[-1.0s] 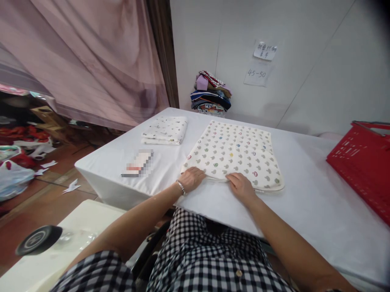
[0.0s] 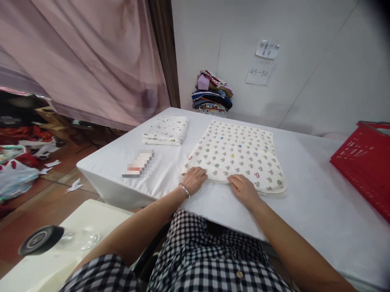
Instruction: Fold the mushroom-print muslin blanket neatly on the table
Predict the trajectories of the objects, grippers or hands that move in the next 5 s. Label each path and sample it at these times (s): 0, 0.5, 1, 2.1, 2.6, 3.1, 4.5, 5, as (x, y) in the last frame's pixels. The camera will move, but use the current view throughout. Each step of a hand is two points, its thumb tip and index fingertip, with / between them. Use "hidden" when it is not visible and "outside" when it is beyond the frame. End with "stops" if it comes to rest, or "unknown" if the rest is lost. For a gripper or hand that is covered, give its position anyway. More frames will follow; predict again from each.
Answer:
left hand: (204, 177)/(205, 179) (204, 179)/(205, 180) (203, 179)/(203, 180) (199, 181)/(200, 180) (195, 177)/(198, 177) (177, 177)/(179, 171) (178, 174)/(179, 174) (178, 174)/(179, 176)
right hand: (233, 183)/(227, 180) (234, 183)/(227, 180) (234, 183)/(227, 180) (224, 186)/(221, 186) (202, 180)/(203, 180) stops

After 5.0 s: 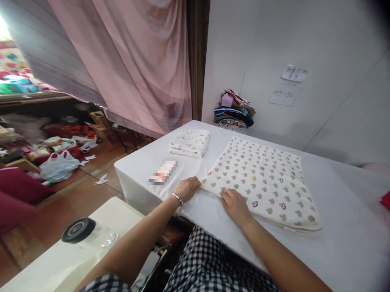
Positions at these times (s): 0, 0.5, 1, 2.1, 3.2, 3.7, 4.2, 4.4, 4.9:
mushroom-print muslin blanket: (262, 177) (262, 176) (263, 175) (255, 172) (254, 171) (255, 173) (255, 173) (254, 174) (252, 175)
left hand: (200, 187)/(200, 188) (197, 185)/(203, 185) (208, 188)/(208, 193) (218, 189)/(218, 180) (237, 207)/(243, 203) (220, 185)/(222, 179) (217, 185)/(217, 176) (216, 186)/(217, 176) (213, 186)/(215, 176)
right hand: (224, 198)/(221, 198) (221, 197)/(217, 195) (219, 196)/(217, 195) (337, 234)/(322, 224) (321, 239)/(304, 229) (318, 227)/(304, 223) (275, 185)/(275, 177) (272, 172)/(277, 165) (277, 174)/(284, 171)

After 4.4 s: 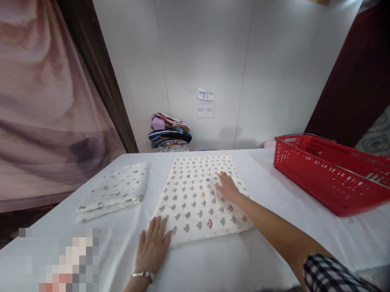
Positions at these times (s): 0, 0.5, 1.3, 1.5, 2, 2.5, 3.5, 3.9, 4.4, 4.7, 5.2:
left hand: (168, 233)/(166, 218) (165, 236)/(165, 220) (167, 236)/(167, 221) (167, 235)/(167, 221) (151, 233)/(148, 225) (150, 235)/(145, 229) (151, 232)/(146, 228) (151, 231)/(146, 227) (136, 229)/(132, 225) (158, 228)/(152, 220) (251, 245)/(250, 225)
right hand: (215, 184)/(217, 174) (221, 181)/(226, 175) (230, 191)/(232, 184) (232, 193)/(233, 187) (249, 205)/(249, 195) (251, 203)/(256, 196) (245, 195)/(247, 192) (248, 198)/(250, 192) (251, 218)/(253, 208) (250, 219)/(251, 209) (248, 211)/(252, 203)

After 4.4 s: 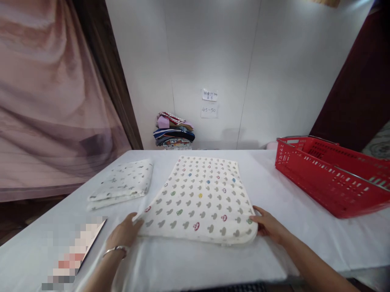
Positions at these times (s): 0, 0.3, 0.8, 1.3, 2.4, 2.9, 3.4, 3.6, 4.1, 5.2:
mushroom-print muslin blanket: (203, 195) (203, 196) (202, 196) (202, 196) (201, 204) (219, 207) (228, 225) (215, 190) (206, 121) (210, 195)
left hand: (141, 219)/(137, 216) (161, 218)/(156, 212) (248, 238)/(248, 220) (246, 233)/(249, 229) unknown
right hand: (250, 214)/(252, 205) (249, 215)/(250, 206) (247, 207)/(251, 200) (242, 199)/(249, 193) (242, 167)/(246, 165) (294, 192)/(289, 183) (309, 173)/(302, 168) (275, 145)/(272, 143) (277, 97)/(277, 92) (274, 226)/(275, 221)

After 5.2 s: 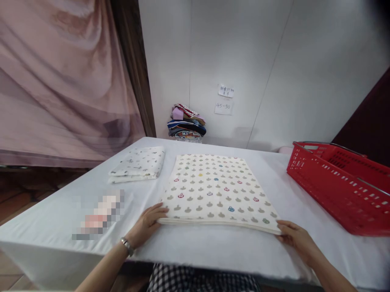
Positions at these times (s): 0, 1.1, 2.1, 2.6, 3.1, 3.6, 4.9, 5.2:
left hand: (161, 220)/(167, 216) (179, 227)/(183, 225) (195, 226)/(199, 221) (182, 225)/(188, 220) (183, 226)/(190, 218) (203, 224)/(205, 222) (202, 222)/(210, 215) (207, 222)/(211, 220)
right hand: (277, 225)/(278, 221) (252, 229)/(245, 222) (237, 227)/(231, 224) (227, 226)/(221, 223) (223, 225)/(218, 222) (223, 225)/(219, 222) (229, 221)/(222, 216) (230, 223)/(223, 218)

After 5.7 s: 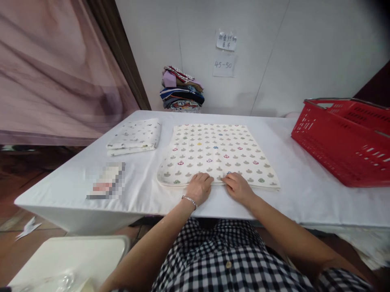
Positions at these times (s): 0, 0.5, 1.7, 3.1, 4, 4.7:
left hand: (209, 185)/(213, 182) (213, 183)/(215, 182) (212, 184)/(215, 183) (163, 189)/(154, 181) (161, 182)/(158, 177) (160, 179)/(160, 181)
right hand: (226, 184)/(220, 182) (245, 183)/(240, 180) (274, 178)/(278, 175) (199, 189)/(194, 187) (168, 182)/(164, 182) (164, 186)/(163, 187)

